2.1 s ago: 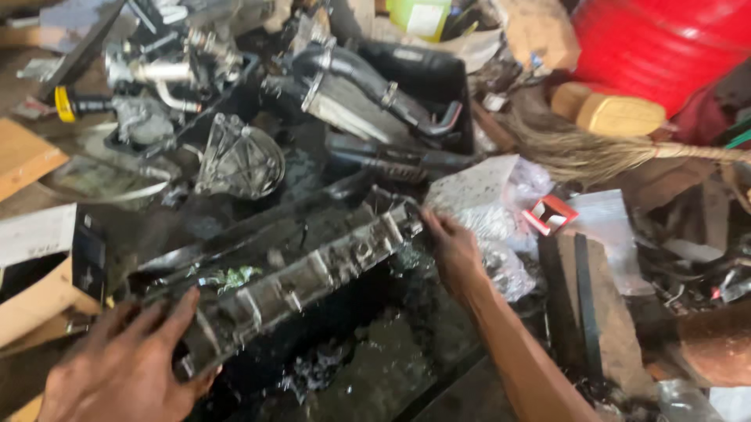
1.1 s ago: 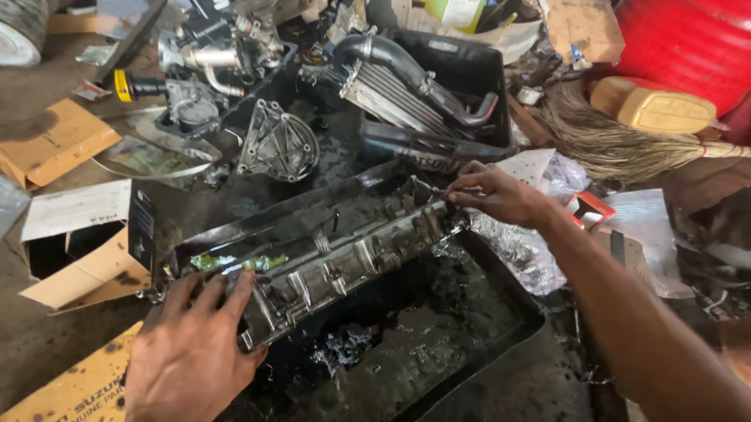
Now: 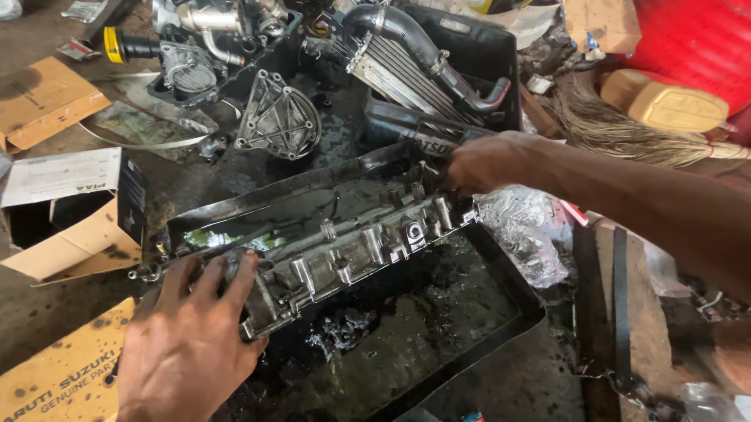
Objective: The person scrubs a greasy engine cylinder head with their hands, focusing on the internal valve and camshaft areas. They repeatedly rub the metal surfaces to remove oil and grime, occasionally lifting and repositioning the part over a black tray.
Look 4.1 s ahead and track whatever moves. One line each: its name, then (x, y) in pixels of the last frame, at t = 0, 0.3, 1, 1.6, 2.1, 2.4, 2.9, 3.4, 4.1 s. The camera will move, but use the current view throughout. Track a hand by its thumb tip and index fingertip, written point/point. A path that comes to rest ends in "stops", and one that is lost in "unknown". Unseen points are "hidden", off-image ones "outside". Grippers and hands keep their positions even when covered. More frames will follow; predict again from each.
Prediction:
right hand: (460, 196)/(461, 192) (465, 192)/(438, 188) (471, 198)/(469, 191) (450, 219)/(467, 201) (450, 211)/(462, 208) (445, 204)/(454, 191) (440, 217)/(454, 189) (434, 219)/(448, 198) (467, 187)/(464, 173)

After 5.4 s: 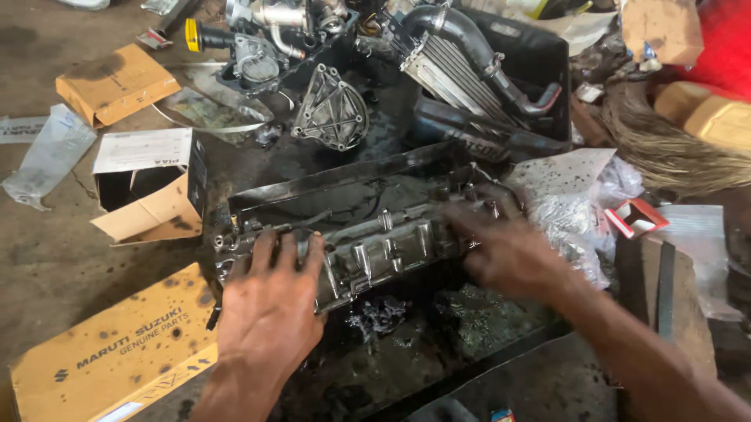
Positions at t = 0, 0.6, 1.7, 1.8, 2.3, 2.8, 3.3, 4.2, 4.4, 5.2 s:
greasy metal cylinder head: (381, 251) (383, 245) (383, 238) (386, 234) (389, 232) (392, 233) (385, 234) (385, 246) (385, 242) (390, 239)
dark oily scrubbing rag: (378, 316) (378, 316) hidden hidden (364, 267) (316, 270) (442, 231) (450, 220) (472, 221) (491, 234)
left hand: (308, 312)/(316, 231) (317, 303)/(316, 223) (326, 312)/(302, 219) (318, 312)/(307, 218) (319, 301)/(308, 215) (323, 304)/(288, 207) (312, 302)/(289, 212) (313, 315)/(297, 215) (312, 317)/(290, 218) (314, 314)/(290, 215)
right hand: (479, 263)/(440, 210) (488, 258)/(482, 242) (352, 282)/(350, 251) (363, 294)/(356, 265) (372, 289)/(358, 261) (341, 287)/(321, 258) (443, 230)/(429, 215) (449, 216)/(449, 205) (482, 219)/(481, 208) (515, 235)/(514, 211)

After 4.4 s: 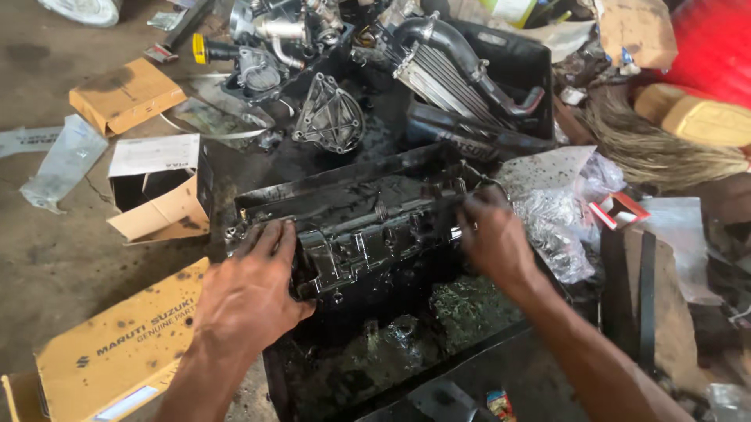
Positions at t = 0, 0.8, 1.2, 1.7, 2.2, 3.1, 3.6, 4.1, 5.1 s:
greasy metal cylinder head: (373, 241) (378, 238) (379, 239) (379, 239) (382, 237) (391, 228) (384, 225) (386, 225) (386, 231)
dark oily scrubbing rag: (455, 218) (475, 230) (485, 218) (480, 224) (433, 231) (309, 250) (303, 255) (299, 255) (301, 232)
left hand: (306, 315)/(283, 222) (308, 312)/(282, 219) (308, 317)/(283, 223) (308, 310)/(281, 224) (311, 307)/(305, 220) (306, 293)/(274, 207) (302, 299)/(274, 224) (308, 301)/(268, 220) (305, 296)/(272, 225)
right hand: (465, 216)/(464, 206) (498, 230)/(497, 208) (491, 232)/(492, 191) (485, 224)/(491, 205) (380, 275)/(377, 257) (334, 270)/(318, 243) (325, 258)/(314, 241) (320, 251)/(303, 235) (300, 236)/(291, 217)

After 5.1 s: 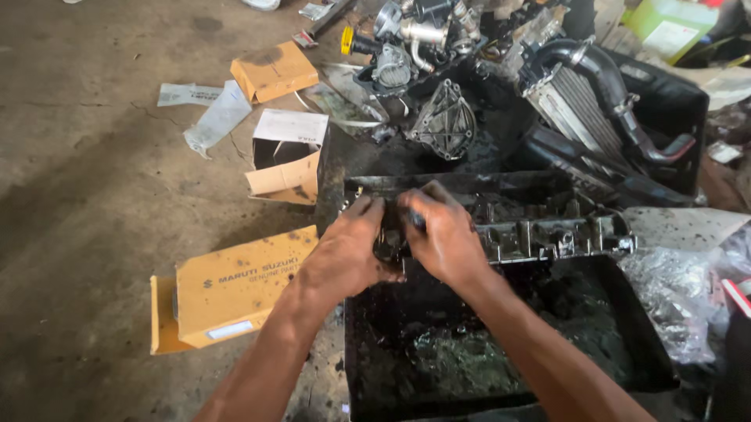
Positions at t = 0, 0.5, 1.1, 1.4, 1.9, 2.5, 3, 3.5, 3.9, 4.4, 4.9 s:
greasy metal cylinder head: (493, 239) (507, 238) (483, 231) (484, 224) (482, 210) (480, 212) (479, 210) (479, 201) (470, 200) (482, 192) (477, 193)
dark oily scrubbing rag: (413, 220) (430, 182) (492, 230) (451, 282) (415, 279) (439, 273) (431, 268) (432, 274) (422, 268) (391, 214) (388, 224)
left hand: (399, 281)/(382, 207) (402, 280)/(383, 206) (395, 268)/(380, 191) (394, 255)/(379, 189) (386, 238)/(367, 181) (388, 231)/(362, 191) (376, 194)/(366, 199) (375, 162)/(360, 175) (365, 162)/(348, 166) (369, 186)/(350, 187) (368, 190)/(359, 192)
right hand: (406, 224)/(402, 204) (428, 185)/(426, 170) (510, 241)/(501, 229) (456, 284)/(454, 280) (428, 301)/(426, 279) (433, 299)/(431, 275) (427, 297)/(425, 263) (432, 301)/(424, 273) (422, 295)/(413, 273) (397, 238)/(398, 200) (391, 250)/(387, 223)

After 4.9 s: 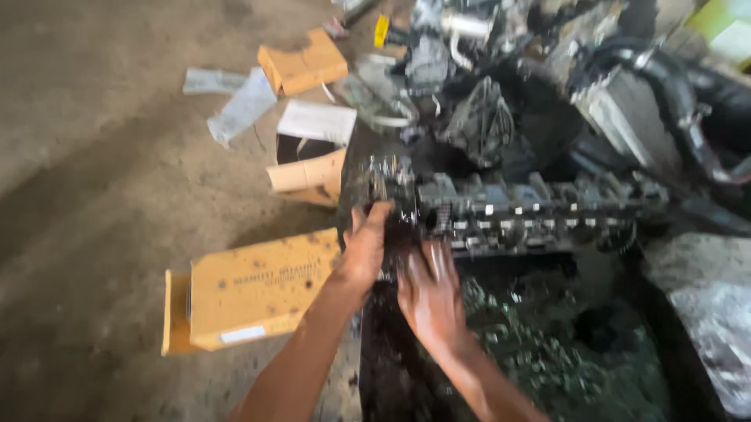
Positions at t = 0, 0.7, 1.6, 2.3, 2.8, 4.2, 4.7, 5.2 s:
greasy metal cylinder head: (510, 216) (508, 222) (485, 217) (512, 220) (512, 219) (505, 213) (500, 206) (497, 210)
dark oily scrubbing rag: (407, 244) (403, 243) (426, 285) (388, 199) (388, 207) (537, 297) hidden hidden
left hand: (388, 204)/(377, 202) (389, 204)/(384, 205) (390, 215)/(379, 183) (419, 247)/(379, 190) (410, 255)/(381, 197) (358, 203)/(368, 192) (369, 214)/(373, 199) (382, 218)/(379, 206)
right hand: (408, 272)/(406, 243) (402, 280)/(390, 246) (443, 310)/(425, 274) (409, 229)/(372, 199) (415, 227)/(385, 201) (520, 322)/(525, 305) (466, 246)/(459, 223) (416, 240)/(405, 216)

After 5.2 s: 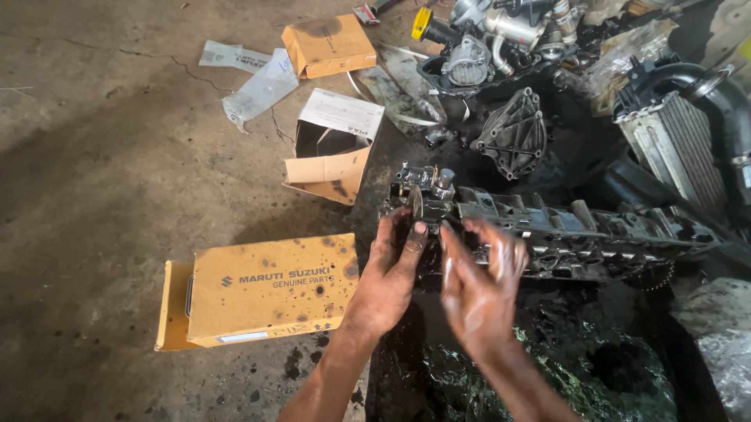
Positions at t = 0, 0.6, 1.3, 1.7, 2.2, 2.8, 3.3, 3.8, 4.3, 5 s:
greasy metal cylinder head: (546, 238) (554, 234) (545, 243) (542, 235) (557, 238) (552, 239) (564, 234) (557, 242) (557, 246) (540, 237)
right hand: (448, 254)/(443, 229) (436, 300)/(449, 209) (423, 312)/(442, 227) (423, 300)/(440, 228) (483, 286)/(437, 206) (505, 266)/(424, 219) (509, 247)/(427, 216) (475, 271)/(428, 202) (485, 287)/(431, 213) (429, 318)/(434, 233)

